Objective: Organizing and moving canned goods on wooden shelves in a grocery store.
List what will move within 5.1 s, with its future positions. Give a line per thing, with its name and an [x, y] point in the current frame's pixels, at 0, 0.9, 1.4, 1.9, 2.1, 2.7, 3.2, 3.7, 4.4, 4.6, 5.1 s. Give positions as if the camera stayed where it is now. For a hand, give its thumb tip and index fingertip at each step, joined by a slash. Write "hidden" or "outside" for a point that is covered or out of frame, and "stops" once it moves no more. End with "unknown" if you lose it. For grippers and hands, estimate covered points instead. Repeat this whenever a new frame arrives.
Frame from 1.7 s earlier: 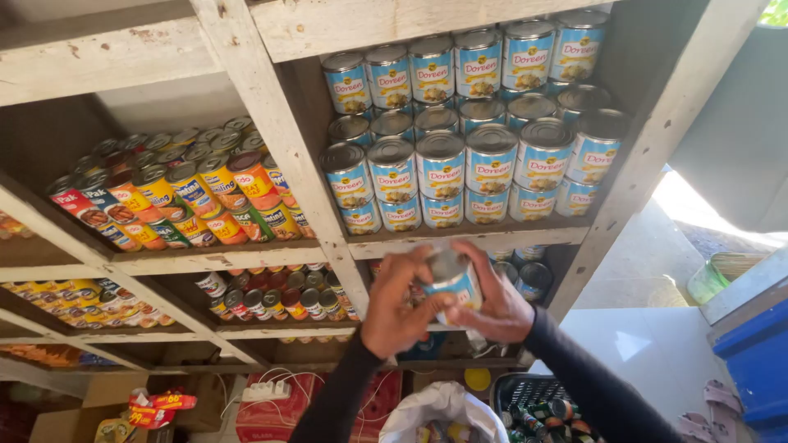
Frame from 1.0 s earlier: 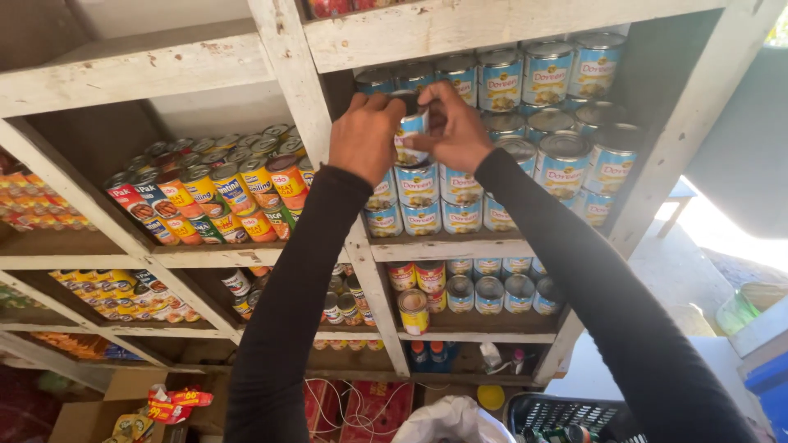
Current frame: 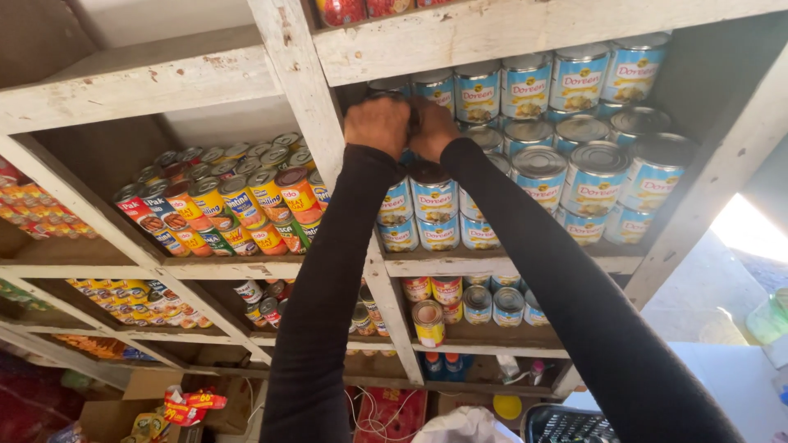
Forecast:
blue and white Doreen can: hidden hidden hidden [509, 292] [500, 311] [508, 318] [485, 147] [442, 113] [440, 120] stops
left hand: [397, 115]/[395, 121] [500, 302]/[498, 279] [526, 261]/[517, 241] [509, 283]/[493, 266] [512, 320]/[488, 312] [477, 276]/[491, 279] [466, 169]/[475, 131] [427, 110]/[430, 101] [427, 111]/[429, 103] [429, 119]/[431, 100] [420, 141]/[423, 99]
right hand: [403, 134]/[404, 106] [517, 341]/[507, 323] [524, 293]/[534, 274] [512, 305]/[528, 265] [497, 343]/[509, 280] [510, 333]/[505, 272] [462, 186]/[489, 110] [425, 132]/[451, 75] [433, 148]/[455, 119] stops

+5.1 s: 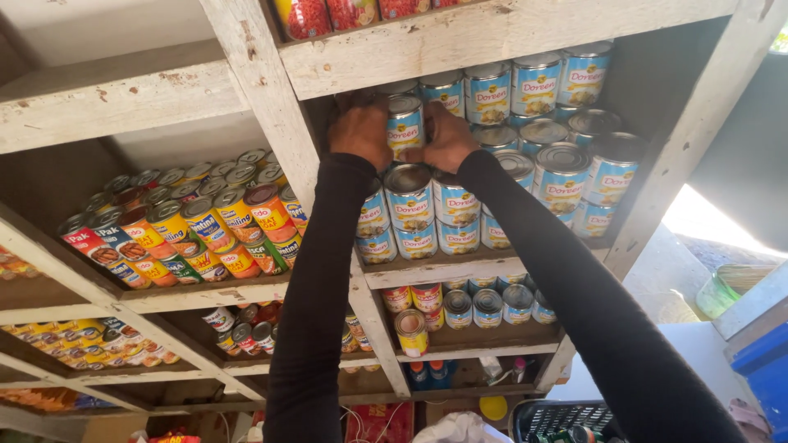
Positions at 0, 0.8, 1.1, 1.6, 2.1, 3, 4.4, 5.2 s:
blue and white Doreen can: hidden hidden hidden hidden hidden [508, 314] [476, 116] [459, 116]
left hand: [390, 147]/[389, 105] [381, 136]/[387, 105] [431, 194]/[436, 158] [519, 283]/[509, 266] [525, 256]/[514, 239] [518, 321]/[493, 315] [465, 115]/[467, 100] [448, 110]/[450, 100]
right hand: [404, 158]/[422, 119] [407, 158]/[426, 117] [452, 187]/[452, 134] [532, 327]/[526, 303] [516, 284]/[514, 271] [511, 339]/[511, 285] [461, 134]/[491, 86] [447, 134]/[474, 82]

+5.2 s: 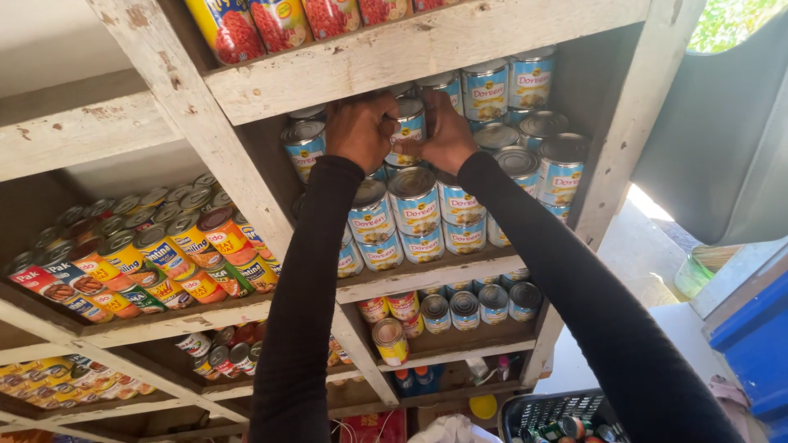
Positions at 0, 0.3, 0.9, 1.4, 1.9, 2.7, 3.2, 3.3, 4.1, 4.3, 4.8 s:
blue and white Doreen can: hidden hidden hidden hidden hidden hidden [469, 337] [465, 339] [474, 143] [463, 120] [450, 125]
left hand: [392, 127]/[392, 117] [387, 127]/[388, 121] [388, 133]/[390, 114] [467, 321]/[466, 314] [505, 266]/[498, 246] [505, 269]/[494, 253] [453, 312]/[460, 314] [450, 313]/[458, 314] [459, 166]/[457, 154] [454, 131]/[450, 115] [444, 122]/[437, 111]
right hand: [395, 149]/[417, 96] [391, 150]/[416, 92] [393, 148]/[420, 94] [517, 268]/[522, 254] [514, 335]/[513, 323] [519, 332]/[520, 323] [457, 366]/[462, 307] [453, 370]/[457, 307] [467, 180]/[490, 105] [462, 143]/[480, 75] [449, 136]/[461, 81]

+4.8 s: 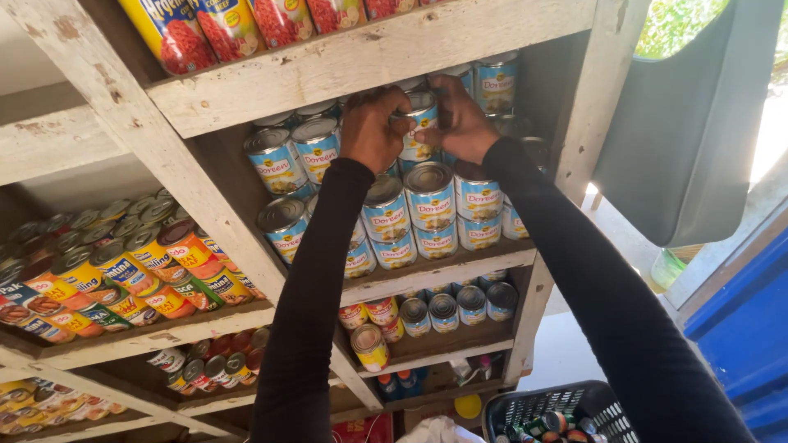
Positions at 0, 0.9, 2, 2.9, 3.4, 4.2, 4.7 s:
left hand: [411, 123]/[403, 112] [406, 132]/[403, 112] [396, 113]/[398, 99] [403, 118]/[402, 106] [442, 241]/[449, 226] [460, 330]/[459, 324] [444, 420]/[439, 415]
right hand: [419, 136]/[428, 82] [410, 150]/[430, 82] [417, 148]/[419, 103] [416, 147]/[427, 113] [492, 180]/[502, 136] [479, 318]/[475, 300] [477, 283]/[479, 275]

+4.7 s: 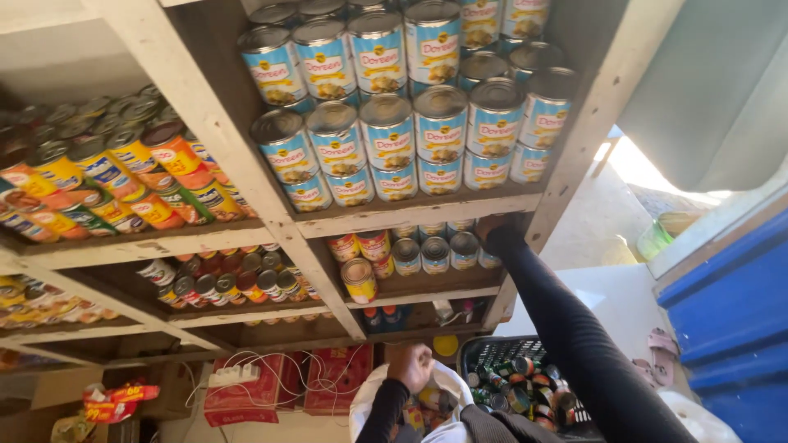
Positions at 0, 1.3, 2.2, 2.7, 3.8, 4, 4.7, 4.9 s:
blue and white Doreen can: hidden [488, 241] [454, 281] [448, 287] [514, 85] [511, 32] [510, 18] [513, 19]
left hand: [434, 362]/[430, 358] [453, 322]/[443, 281] [426, 261]/[435, 252] [412, 257]/[427, 254] [487, 103]/[477, 78] [496, 39]/[490, 15] [487, 11]/[493, 10] [488, 11]/[494, 10]
right hand: [481, 236]/[484, 229] [487, 261]/[484, 240] [452, 281]/[459, 241] [465, 261]/[448, 241] [503, 114]/[530, 63] [510, 47]/[540, 4] [502, 27]/[534, 1] [502, 25]/outside

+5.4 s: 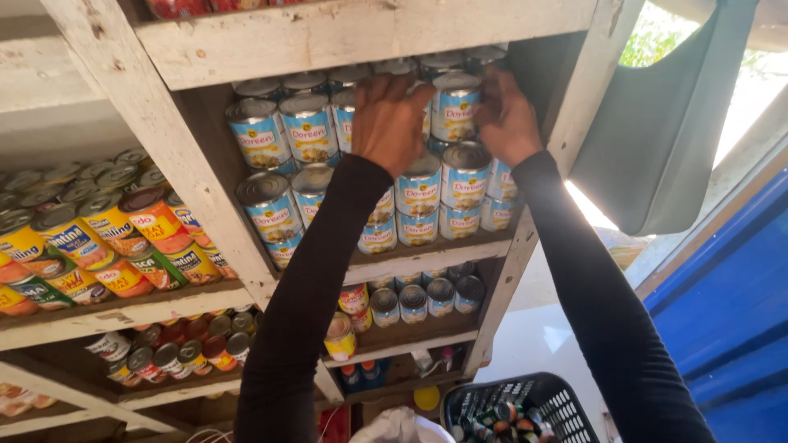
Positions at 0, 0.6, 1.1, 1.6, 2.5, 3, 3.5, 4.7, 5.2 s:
blue and white Doreen can: hidden hidden hidden hidden [433, 278] [418, 358] [418, 337] [530, 92] [511, 105]
left hand: [415, 119]/[430, 94] [394, 354]/[393, 339] outside/[385, 435] outside outside/[366, 434] [428, 372]/[406, 317] [422, 332]/[403, 309] [542, 104]/[517, 79] [521, 105]/[515, 77]
right hand: [475, 114]/[481, 72] [429, 331]/[427, 322] [417, 314]/[417, 297] [423, 262]/[425, 254] [423, 277]/[441, 275] [416, 358]/[427, 332] [416, 390]/[436, 296] [480, 237]/[512, 185] [478, 240]/[511, 182]

